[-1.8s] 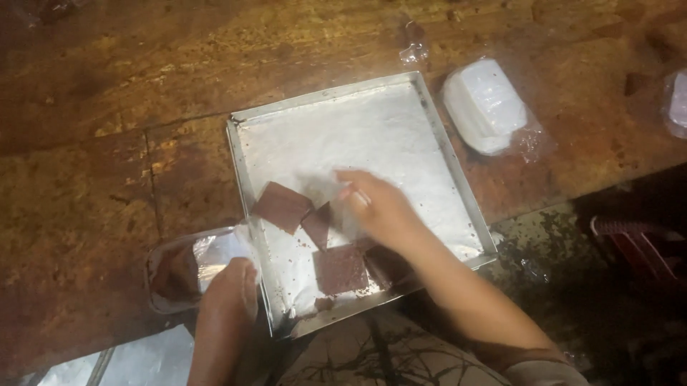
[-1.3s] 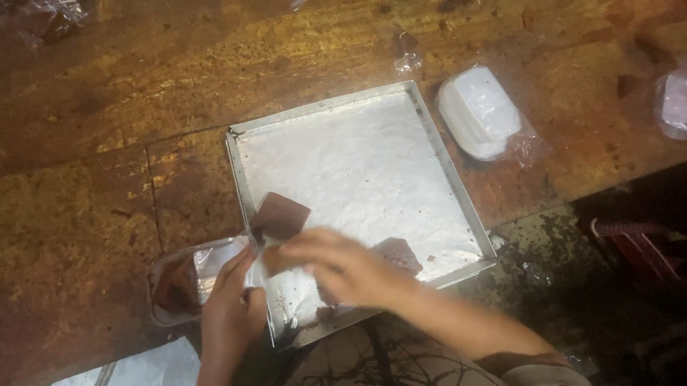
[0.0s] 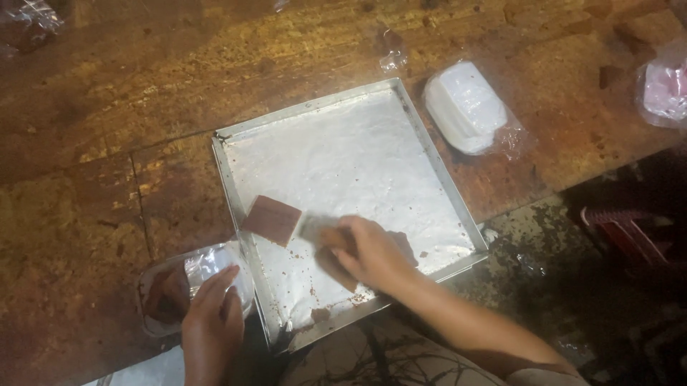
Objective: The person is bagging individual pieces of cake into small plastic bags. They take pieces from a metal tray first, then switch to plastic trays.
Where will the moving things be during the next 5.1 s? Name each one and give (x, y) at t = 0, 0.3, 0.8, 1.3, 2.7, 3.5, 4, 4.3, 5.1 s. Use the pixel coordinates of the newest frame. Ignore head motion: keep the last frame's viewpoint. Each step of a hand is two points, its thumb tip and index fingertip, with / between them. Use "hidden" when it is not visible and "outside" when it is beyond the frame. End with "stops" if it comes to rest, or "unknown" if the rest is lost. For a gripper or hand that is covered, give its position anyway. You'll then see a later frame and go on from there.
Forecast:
brown cake piece: (336, 238) (281, 275) hidden hidden hidden hidden hidden hidden hidden
brown cake piece: (400, 247) (400, 247) (400, 247) (400, 247) (400, 247) (305, 277) hidden hidden hidden
brown cake piece: (382, 265) (382, 265) (382, 265) (382, 265) (382, 265) (382, 265) (382, 265) (348, 277) (310, 278)
left hand: (229, 294)/(238, 271) (247, 306)/(250, 260) (250, 280)/(243, 263) (234, 293)/(234, 287) (240, 292)/(244, 296) (275, 301)/(275, 252) (249, 286)/(233, 267) (223, 297)/(227, 287) (279, 310)/(285, 263)
right hand: (337, 251)/(333, 235) (312, 283)/(285, 266) (358, 205)/(356, 164) (328, 277)/(307, 258) (440, 194)/(430, 198) (339, 291)/(299, 270) (391, 208)/(421, 167) (361, 304)/(347, 238) (316, 288)/(295, 269)

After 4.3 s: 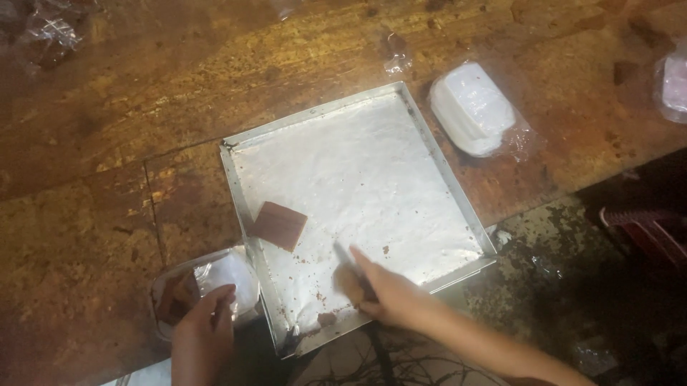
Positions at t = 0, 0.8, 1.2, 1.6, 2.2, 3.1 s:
brown cake piece: (350, 283) (308, 286) (323, 272) hidden hidden hidden
brown cake piece: (286, 221) (286, 221) (286, 221) (277, 222) (269, 265) hidden
brown cake piece: (270, 232) (270, 232) (270, 232) (270, 232) (270, 232) (298, 244)
left hand: (230, 302)/(233, 293) (283, 315)/(290, 268) (297, 300)/(311, 277) (245, 306)/(248, 300) (271, 289)/(267, 243) (242, 304)/(250, 298)
right hand: (364, 309)/(349, 243) (317, 294)/(296, 275) (328, 268)/(338, 290) (280, 230)/(288, 214) (312, 287)/(278, 257) (296, 251)/(289, 244)

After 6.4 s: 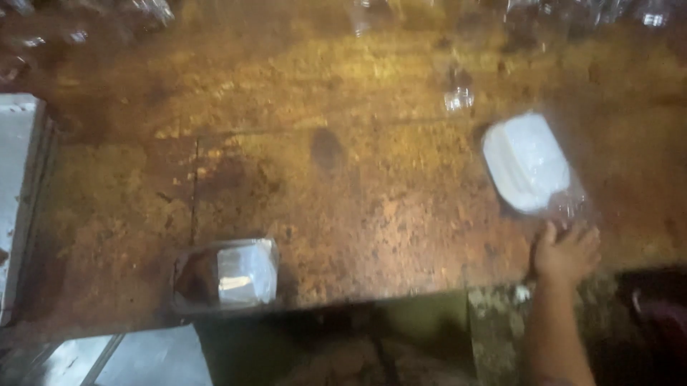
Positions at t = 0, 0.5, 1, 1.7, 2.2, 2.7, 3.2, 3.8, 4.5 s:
wrapped pack of plastic bags: (526, 163) (526, 163) (526, 163) (460, 263) (381, 303) (131, 178) (127, 199) stops
right hand: (572, 230)/(614, 230) (643, 213)/(646, 226) unknown

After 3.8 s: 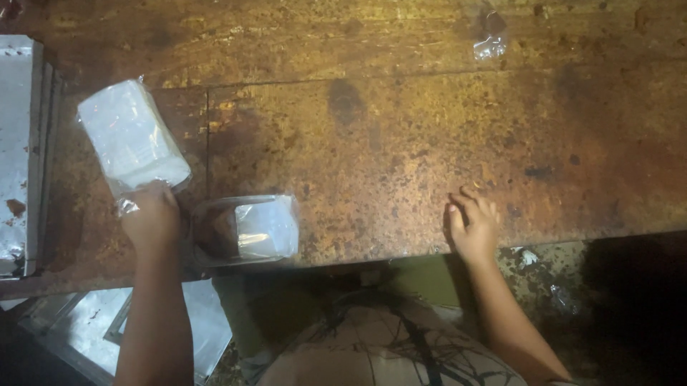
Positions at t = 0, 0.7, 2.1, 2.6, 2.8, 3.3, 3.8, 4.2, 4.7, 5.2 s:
white plastic tray of loosely piled cake: hidden hidden (516, 112) (516, 112) (516, 112) (495, 134) (355, 81) (283, 64) (248, 80) (248, 80)
small stack of clear plastic bags: hidden hidden hidden hidden hidden hidden hidden (164, 185) (185, 232) (236, 254)
left hand: (161, 194)/(158, 195) (144, 170)/(135, 150) (137, 146)/(138, 148) (144, 162)/(146, 164) (147, 182)/(147, 178) (136, 174)/(129, 147) (171, 187)/(155, 164) (161, 215)/(158, 200) (156, 254)/(164, 238) (197, 257)/(253, 233)
right hand: (455, 209)/(454, 198) (456, 207)/(457, 197) (563, 227)/(565, 228) unknown

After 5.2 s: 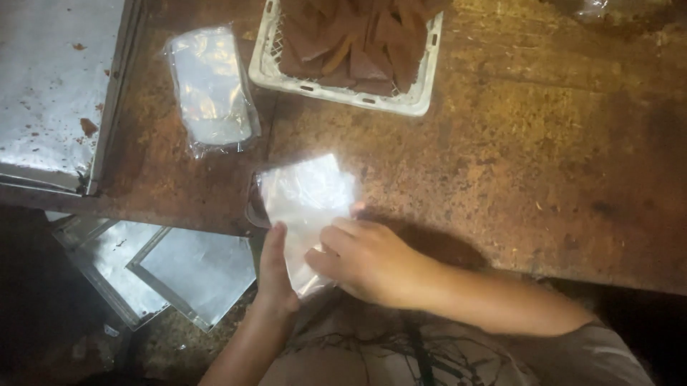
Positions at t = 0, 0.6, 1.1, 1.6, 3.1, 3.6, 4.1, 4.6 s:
small stack of clear plastic bags: (309, 220) (346, 286) (345, 220) (356, 236) hidden (381, 266) (340, 234) (335, 197)
left hand: (271, 215)/(321, 203) (297, 280)/(373, 272) (281, 260)/(311, 235) (313, 258)/(317, 229) (326, 233)/(335, 224) (390, 263)/(389, 216) (322, 232)/(354, 185) (263, 197)/(280, 163)
right hand: (327, 278)/(322, 262) (345, 248)/(329, 226) (368, 199)/(362, 179) (386, 220)/(374, 199) (420, 151)/(425, 156) (352, 216)/(350, 184) (362, 325)/(373, 261) (354, 199)/(366, 188)

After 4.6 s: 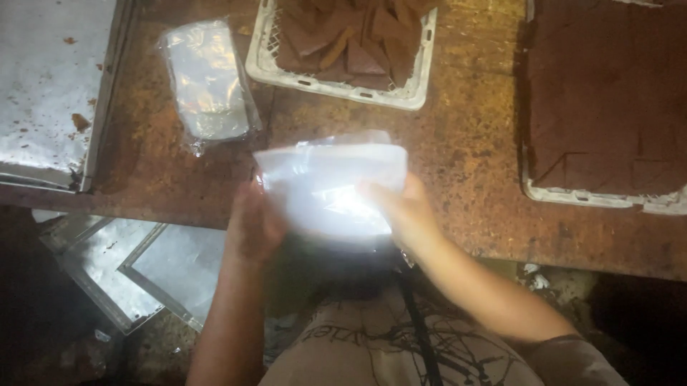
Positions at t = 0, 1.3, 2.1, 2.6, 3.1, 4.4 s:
wrapped pack of plastic bags: (208, 81) (208, 81) (208, 81) (195, 81) (171, 103) (171, 103)
white plastic tray of loosely piled cake: (343, 36) (343, 36) (343, 36) (343, 36) (343, 36) outside
white plastic tray of neatly packed cake: (606, 99) (606, 99) (540, 48) (530, 36) (519, 38) (547, 39)
small stack of clear plastic bags: (333, 191) (326, 197) (321, 200) stops
left hand: (264, 190)/(278, 158) (315, 202)/(318, 193) (259, 208)/(258, 193) (133, 103)/(142, 94) (244, 93)/(235, 76) (154, 60)/(120, 51)
right hand: (354, 191)/(365, 180) (590, 231)/(581, 211) (541, 141)/(547, 141) (510, 161)/(517, 158) (493, 174)/(501, 179) (483, 200)/(487, 201)

